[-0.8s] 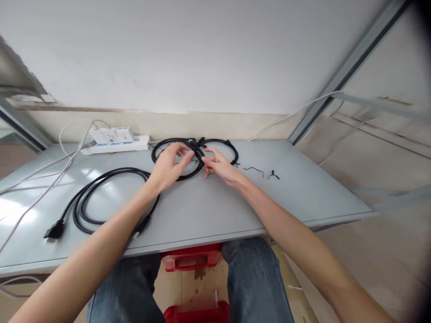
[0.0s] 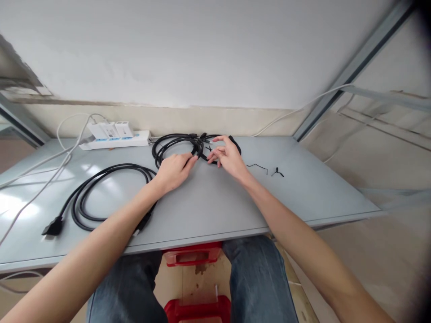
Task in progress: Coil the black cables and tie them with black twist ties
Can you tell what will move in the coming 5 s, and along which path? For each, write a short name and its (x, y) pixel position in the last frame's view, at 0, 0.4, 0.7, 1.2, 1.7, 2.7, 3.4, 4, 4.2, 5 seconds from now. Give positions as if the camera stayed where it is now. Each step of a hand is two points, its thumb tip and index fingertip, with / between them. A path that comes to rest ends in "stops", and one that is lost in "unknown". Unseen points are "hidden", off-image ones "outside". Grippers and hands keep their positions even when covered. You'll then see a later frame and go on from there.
black twist tie: (209, 150) (204, 161) (200, 157) (199, 156) (196, 157) (195, 159) stops
left hand: (195, 158)/(191, 168) (195, 158)/(191, 164) (195, 162)/(192, 167) (194, 159)/(192, 163) (195, 161)/(192, 166) (196, 166)/(191, 167) (194, 170)/(191, 167) (196, 167)/(193, 168) stops
right hand: (211, 150)/(211, 145) (202, 153)/(205, 155) (199, 147)/(204, 153) (197, 150)/(202, 154) (193, 153)/(200, 159) (197, 161)/(198, 163) (194, 160)/(194, 157) (196, 160)/(193, 159) (192, 161)/(191, 155) (196, 158)/(199, 159)

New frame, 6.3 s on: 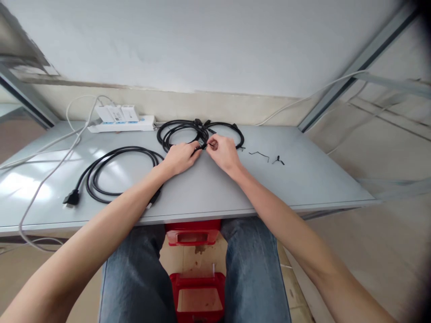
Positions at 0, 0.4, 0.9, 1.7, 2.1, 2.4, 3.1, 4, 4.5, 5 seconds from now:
right hand: (207, 146)/(206, 146) (206, 149)/(204, 149) (202, 144)/(203, 141) (195, 150)/(201, 148) (197, 150)/(199, 149) (200, 143)/(205, 146) (200, 148)/(200, 145) (197, 150)/(198, 147) (198, 147)/(200, 146) (200, 145)/(200, 145)

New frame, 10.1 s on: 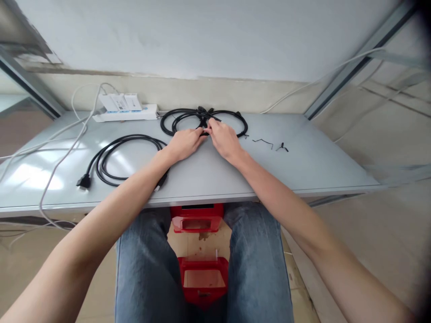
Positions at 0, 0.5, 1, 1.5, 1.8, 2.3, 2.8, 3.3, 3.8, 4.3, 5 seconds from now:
right hand: (206, 128)/(205, 130) (207, 129)/(213, 135) (208, 136)/(206, 136) (208, 134)/(203, 136) (209, 135)/(205, 136) (207, 135)/(205, 137) (208, 132)/(213, 133) (206, 136)/(206, 133) (208, 136)/(204, 138) stops

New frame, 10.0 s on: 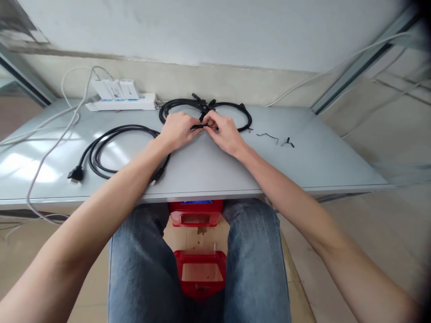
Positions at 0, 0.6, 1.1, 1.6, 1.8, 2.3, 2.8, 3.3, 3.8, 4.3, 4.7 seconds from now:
right hand: (203, 128)/(202, 126) (204, 121)/(203, 127) (205, 123)/(201, 121) (203, 119)/(202, 122) (204, 121)/(203, 127) (204, 125)/(210, 132) (205, 125)/(210, 131) (205, 131)/(212, 135) (204, 125)/(207, 133) (204, 127)/(209, 135) (209, 122)/(210, 122)

